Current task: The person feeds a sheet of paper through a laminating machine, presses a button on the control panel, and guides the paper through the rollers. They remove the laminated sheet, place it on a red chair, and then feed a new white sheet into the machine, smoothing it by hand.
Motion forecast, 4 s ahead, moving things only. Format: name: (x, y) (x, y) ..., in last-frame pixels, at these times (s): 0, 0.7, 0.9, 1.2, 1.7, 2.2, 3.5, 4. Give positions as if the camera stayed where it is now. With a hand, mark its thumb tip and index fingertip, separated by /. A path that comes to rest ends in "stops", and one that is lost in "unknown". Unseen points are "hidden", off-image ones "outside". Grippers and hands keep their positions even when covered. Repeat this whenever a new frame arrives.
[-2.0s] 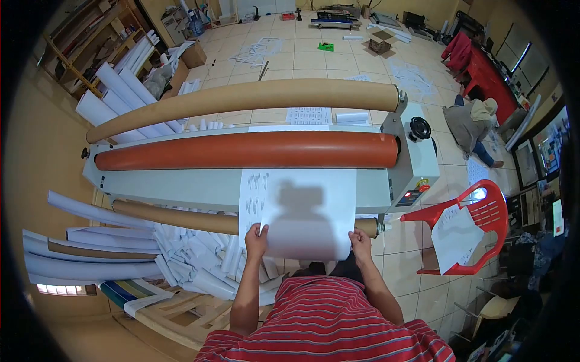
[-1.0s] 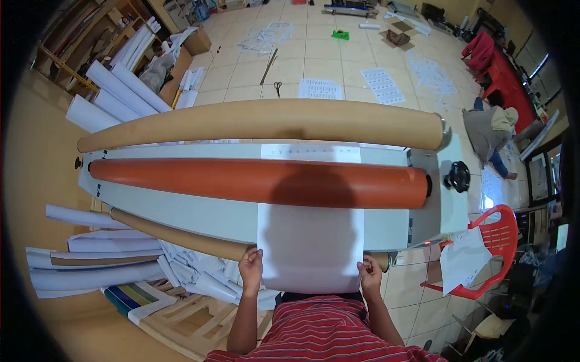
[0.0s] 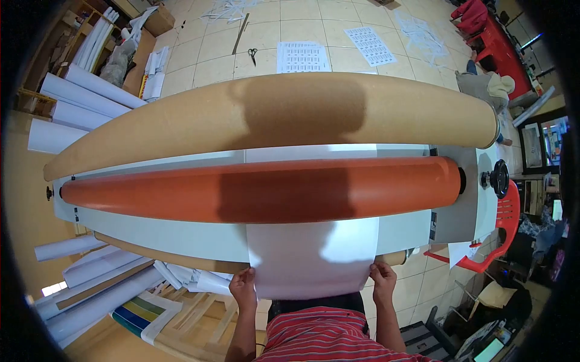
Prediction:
left hand: (252, 271)/(250, 270) (251, 267)/(249, 266) (251, 268)/(249, 266) (251, 267)/(249, 266) (251, 265)/(249, 267) (251, 265)/(248, 266) (251, 265)/(246, 259) (250, 263)/(246, 259)

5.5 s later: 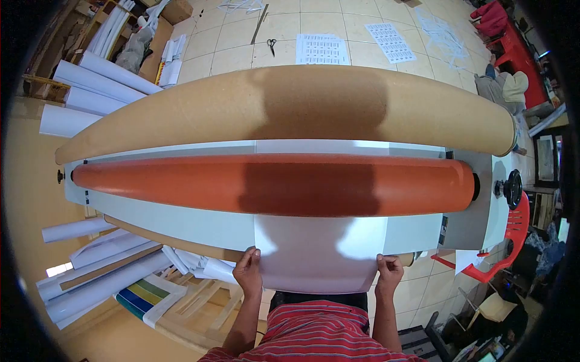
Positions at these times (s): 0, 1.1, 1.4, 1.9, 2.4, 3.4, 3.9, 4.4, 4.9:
left hand: (257, 253)/(254, 248) (257, 253)/(254, 249) (257, 253)/(254, 249) (257, 253)/(254, 248) (258, 253)/(254, 249) (330, 255)/(308, 224) stops

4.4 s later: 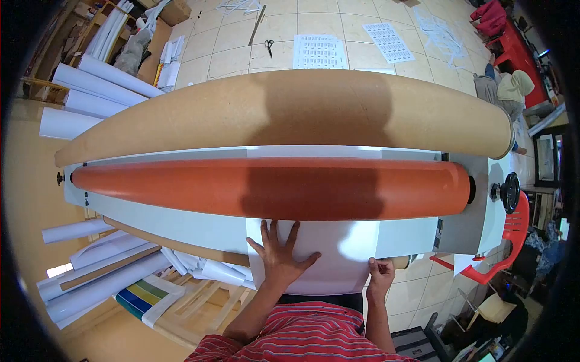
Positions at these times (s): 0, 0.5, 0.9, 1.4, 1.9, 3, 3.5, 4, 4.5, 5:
white printed sheet with film: (314, 229) (313, 228) (313, 228) (313, 228) (313, 228) (312, 230) (313, 244) (315, 246) (315, 245) hidden
left hand: (318, 257)/(296, 226) (319, 256)/(295, 226) (319, 255)/(297, 227) (319, 256)/(295, 226) (319, 255)/(297, 226) (322, 264)/(294, 228) (330, 269)/(291, 229) stops
right hand: (371, 260)/(374, 265) (371, 260)/(374, 265) (371, 260)/(374, 265) (371, 259)/(374, 264) (371, 260)/(374, 265) (370, 256)/(373, 262) (368, 256)/(370, 257) (358, 292)/(357, 282) (511, 231)/(520, 208) (507, 215)/(518, 186)

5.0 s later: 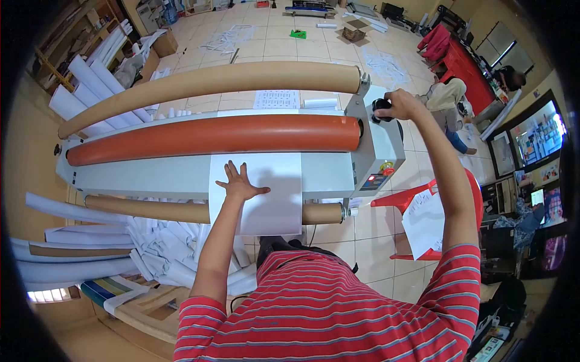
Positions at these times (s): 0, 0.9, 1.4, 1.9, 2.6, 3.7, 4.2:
right hand: (379, 116)/(386, 102) (384, 90)/(391, 96) (373, 111)/(393, 111) (418, 136)/(417, 136) (372, 113)/(380, 107) (385, 124)/(375, 102) (378, 110)/(387, 104)

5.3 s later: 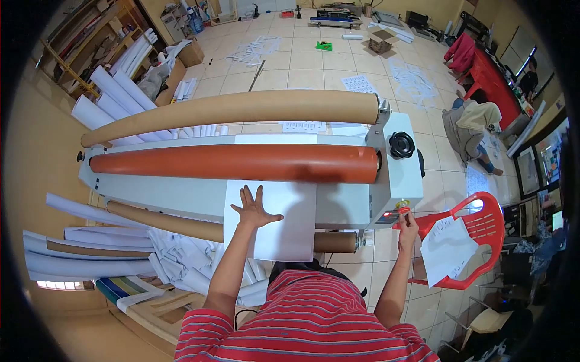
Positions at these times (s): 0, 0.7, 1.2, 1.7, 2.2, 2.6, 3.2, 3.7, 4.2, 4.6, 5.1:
white printed sheet with film: hidden hidden (268, 195) (256, 191) (266, 192) (270, 193) (271, 194) (271, 191) (274, 187) stops
right hand: (400, 215)/(404, 209) (410, 220)/(418, 213) (400, 159)/(394, 129) (400, 158)/(397, 129) (314, 136)/(316, 129) (325, 136)/(326, 131) (314, 125)/(316, 116) (310, 127)/(311, 123) (313, 120)/(319, 110) stops

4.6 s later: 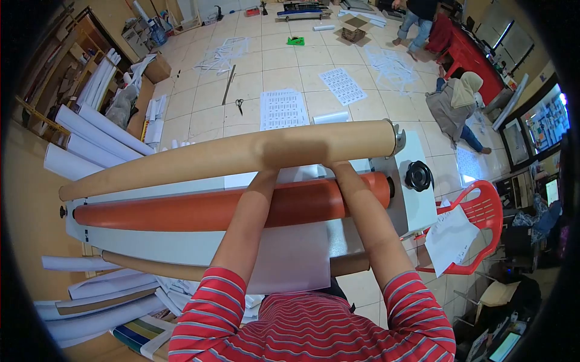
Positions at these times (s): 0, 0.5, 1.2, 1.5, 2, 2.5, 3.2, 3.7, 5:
white printed sheet with film: (284, 233) (281, 233) (278, 233) (277, 234) (272, 241) (268, 248) (275, 244) stops
left hand: (304, 165)/(304, 149) (297, 173)/(297, 156) (296, 167)/(294, 150) (285, 164)/(284, 146) (245, 191)/(248, 189) (249, 217)/(238, 193) (311, 188)/(307, 184) (310, 180)/(308, 179) (307, 167)/(304, 155)

